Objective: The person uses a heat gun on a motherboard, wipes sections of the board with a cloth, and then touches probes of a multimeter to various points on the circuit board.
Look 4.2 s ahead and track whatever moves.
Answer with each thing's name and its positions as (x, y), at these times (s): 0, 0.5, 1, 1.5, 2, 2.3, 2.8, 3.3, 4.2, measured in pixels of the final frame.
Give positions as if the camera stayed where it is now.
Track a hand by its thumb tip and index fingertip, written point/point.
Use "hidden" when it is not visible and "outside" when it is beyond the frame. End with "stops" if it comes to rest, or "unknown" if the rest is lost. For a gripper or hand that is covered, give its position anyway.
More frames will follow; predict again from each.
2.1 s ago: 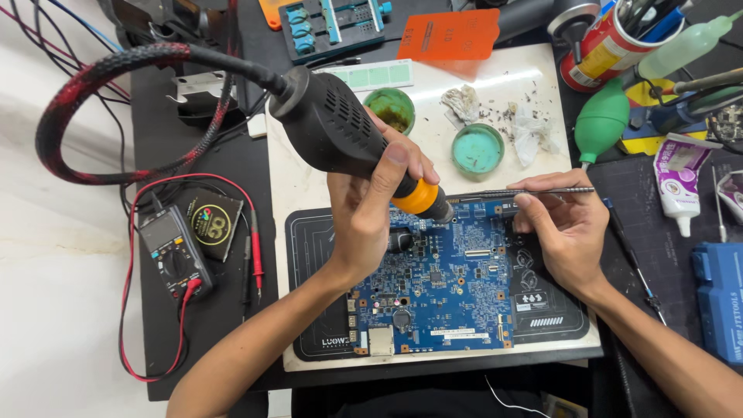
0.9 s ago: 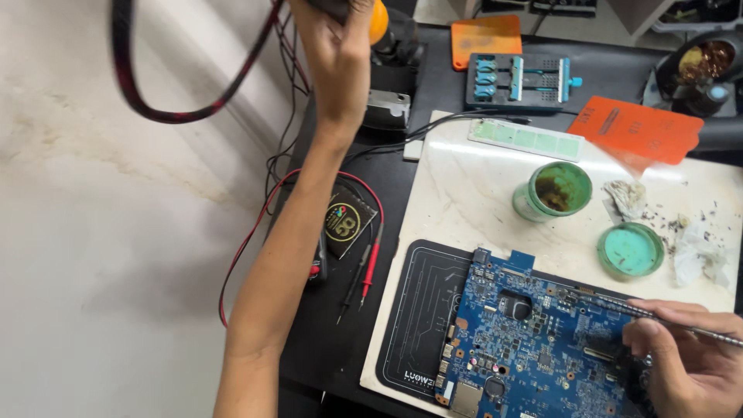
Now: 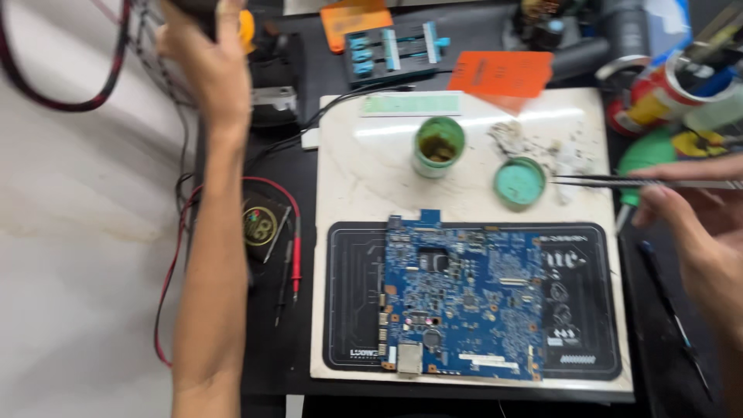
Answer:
black and orange heat gun: (215, 17) (212, 14) (258, 24) (258, 24) (258, 24) (258, 24) (258, 24) hidden hidden
metal tweezers: (644, 182) (619, 221) (581, 237) (592, 219) stops
small white cloth: (572, 172) (572, 172) (572, 172) (572, 172) (552, 218) (545, 211) (576, 207) outside hidden
pump bottle with metal cap: hidden hidden outside outside outside outside outside outside (719, 293)
left hand: outside (230, 20)/outside (393, 190)/(370, 146) (497, 226)/(507, 205) (564, 217)/(563, 205) (565, 210)/(559, 206) (577, 214)/(591, 211) (710, 316)/(716, 307) outside
right hand: (650, 191)/(659, 179) (618, 215)/(608, 186) (567, 235)/(583, 200) (605, 202)/(599, 184) (600, 223)/(607, 200) (583, 224)/(585, 199) (612, 225)/(603, 207) outside outside

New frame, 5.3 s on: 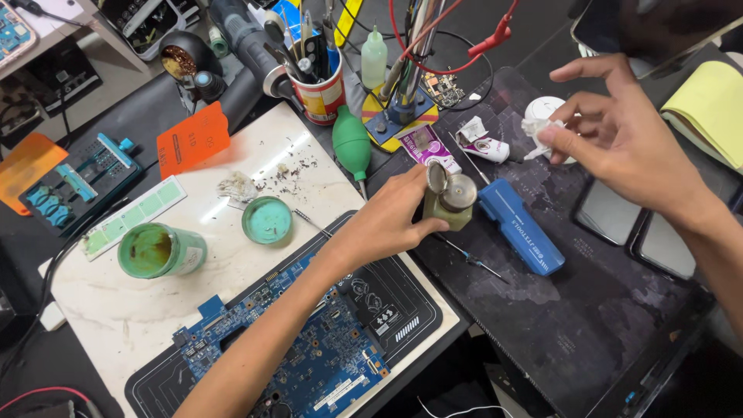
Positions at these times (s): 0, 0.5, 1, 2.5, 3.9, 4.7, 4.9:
small white cloth: (541, 134) (505, 178) (487, 187) (459, 188) (462, 194) (271, 296) (273, 295)
left hand: (447, 228)/(445, 181) (446, 230)/(445, 171) (448, 229)/(452, 181) (443, 218)/(444, 186) (302, 276)/(283, 227) (161, 356)/(152, 340) (161, 355)/(151, 338)
right hand: (547, 140)/(560, 80) (514, 187)/(505, 164) (498, 203)/(486, 181) (492, 214)/(463, 191) (469, 211)/(453, 199) (285, 314)/(249, 310) (292, 316)/(252, 312)

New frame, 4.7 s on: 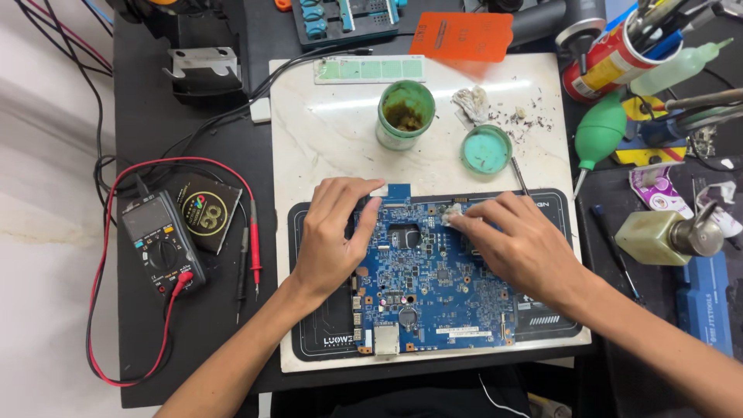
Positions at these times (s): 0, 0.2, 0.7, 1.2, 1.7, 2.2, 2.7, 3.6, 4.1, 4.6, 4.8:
small white cloth: (452, 215) (450, 214) (453, 217) (454, 216) (470, 206) (449, 207) (453, 206) (450, 207) (471, 199) (453, 205) (448, 207)
left hand: (377, 203)/(380, 185) (377, 203)/(379, 183) (380, 203)/(381, 184) (387, 210)/(388, 189) stops
right hand: (474, 240)/(453, 216) (475, 245)/(450, 219) (474, 243)/(451, 219) (468, 239)/(452, 220) (475, 218)/(464, 201) (467, 230)/(449, 210) (474, 229)/(454, 208) (462, 226)/(455, 210) (481, 212)/(478, 198) (465, 216)/(459, 203) (466, 219)/(452, 206)

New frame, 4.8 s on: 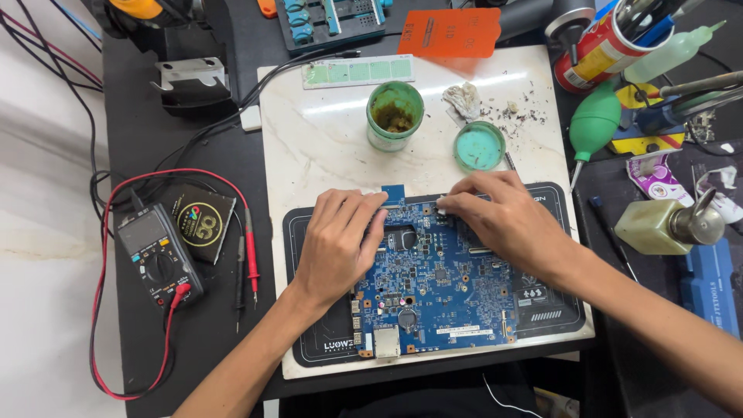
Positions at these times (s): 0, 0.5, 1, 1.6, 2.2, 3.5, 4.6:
small white cloth: (442, 207) (438, 205) (435, 210) (422, 216) (429, 211) (458, 208) (435, 211)
left hand: (382, 217)/(382, 196) (383, 216)/(383, 196) (383, 216)/(383, 196) (380, 215)/(380, 196) (382, 216)/(380, 197) (383, 216)/(381, 197) (365, 220)/(378, 190)
right hand: (461, 218)/(446, 205) (467, 222)/(441, 207) (461, 222)/(439, 209) (454, 233)/(426, 214) (453, 224)/(436, 212) (472, 219)/(463, 204) (454, 225)/(440, 209)

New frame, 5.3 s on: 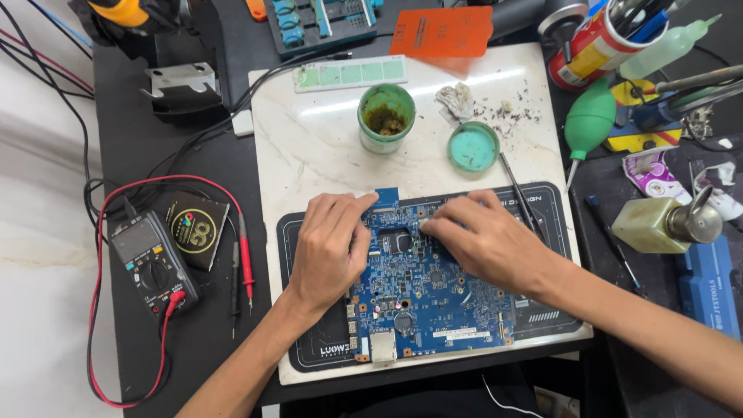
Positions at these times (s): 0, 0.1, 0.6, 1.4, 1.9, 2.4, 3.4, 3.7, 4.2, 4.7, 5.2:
small white cloth: (424, 225) (431, 216) (432, 224) (449, 208) (429, 209) (435, 205) (545, 138) stops
red multimeter probe: (246, 262) (246, 262) (246, 262) (246, 262) (246, 262) (246, 262) (246, 262) (246, 262) (248, 274) (230, 230) (243, 206)
black multimeter probe: (234, 287) (234, 287) (234, 287) (234, 287) (234, 287) (234, 287) (234, 287) (234, 287) (234, 287) (237, 257) (259, 247)
digital multimeter: (153, 264) (153, 264) (153, 264) (153, 264) (153, 264) (153, 264) (153, 264) (162, 258) (176, 250) (167, 248) (167, 248)
left hand: (361, 224)/(371, 197) (360, 224)/(371, 199) (360, 221)/(371, 197) (360, 220)/(370, 197) (360, 219)/(370, 195) (359, 218)/(369, 196) (325, 232)/(321, 207) (131, 245)/(108, 227) (144, 247)/(88, 220) (36, 276)/outside (8, 279)/outside
right hand: (448, 230)/(431, 220) (448, 227)/(434, 217) (448, 234)/(436, 222) (461, 225)/(449, 211) (445, 225)/(431, 214) (451, 226)/(435, 213) (395, 214)/(391, 202) (288, 269)/(247, 270) (255, 269)/(207, 273) (244, 250)/(195, 260) (237, 246)/(206, 253)

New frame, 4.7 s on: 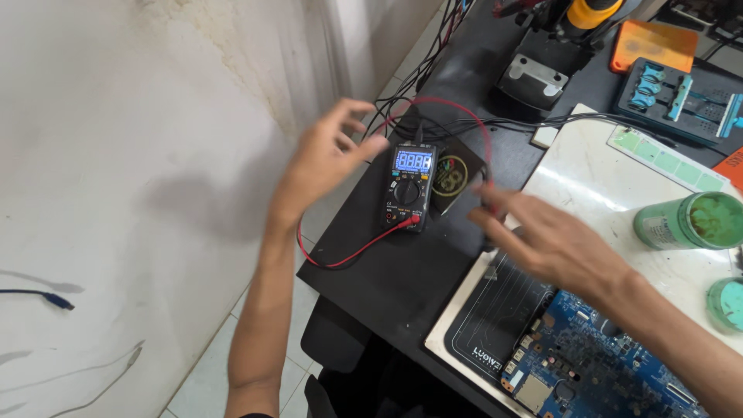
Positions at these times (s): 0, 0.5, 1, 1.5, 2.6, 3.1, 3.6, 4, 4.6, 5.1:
red multimeter probe: (492, 209) (552, 204) (703, 236) outside outside outside outside outside (720, 345) (711, 343)
black multimeter probe: (489, 232) (551, 243) outside outside (700, 297) (698, 287) (696, 287) (707, 292) (530, 201) (519, 186)
digital multimeter: (409, 188) (409, 188) (409, 188) (409, 188) (409, 188) (409, 188) (409, 188) (409, 188) (409, 188) (428, 183)
left hand: (382, 145)/(370, 109) (373, 135)/(371, 109) (405, 201)/(411, 184) outside (728, 320)/outside (728, 309)/(738, 301) (724, 307)/(732, 300) (732, 320)/(737, 309) (542, 213)/(537, 206) (536, 200)/(530, 193)
right hand: (507, 233)/(477, 213) (541, 230)/(530, 219) outside outside/(736, 389) outside outside outside outside outside/(730, 367) outside/(721, 370)

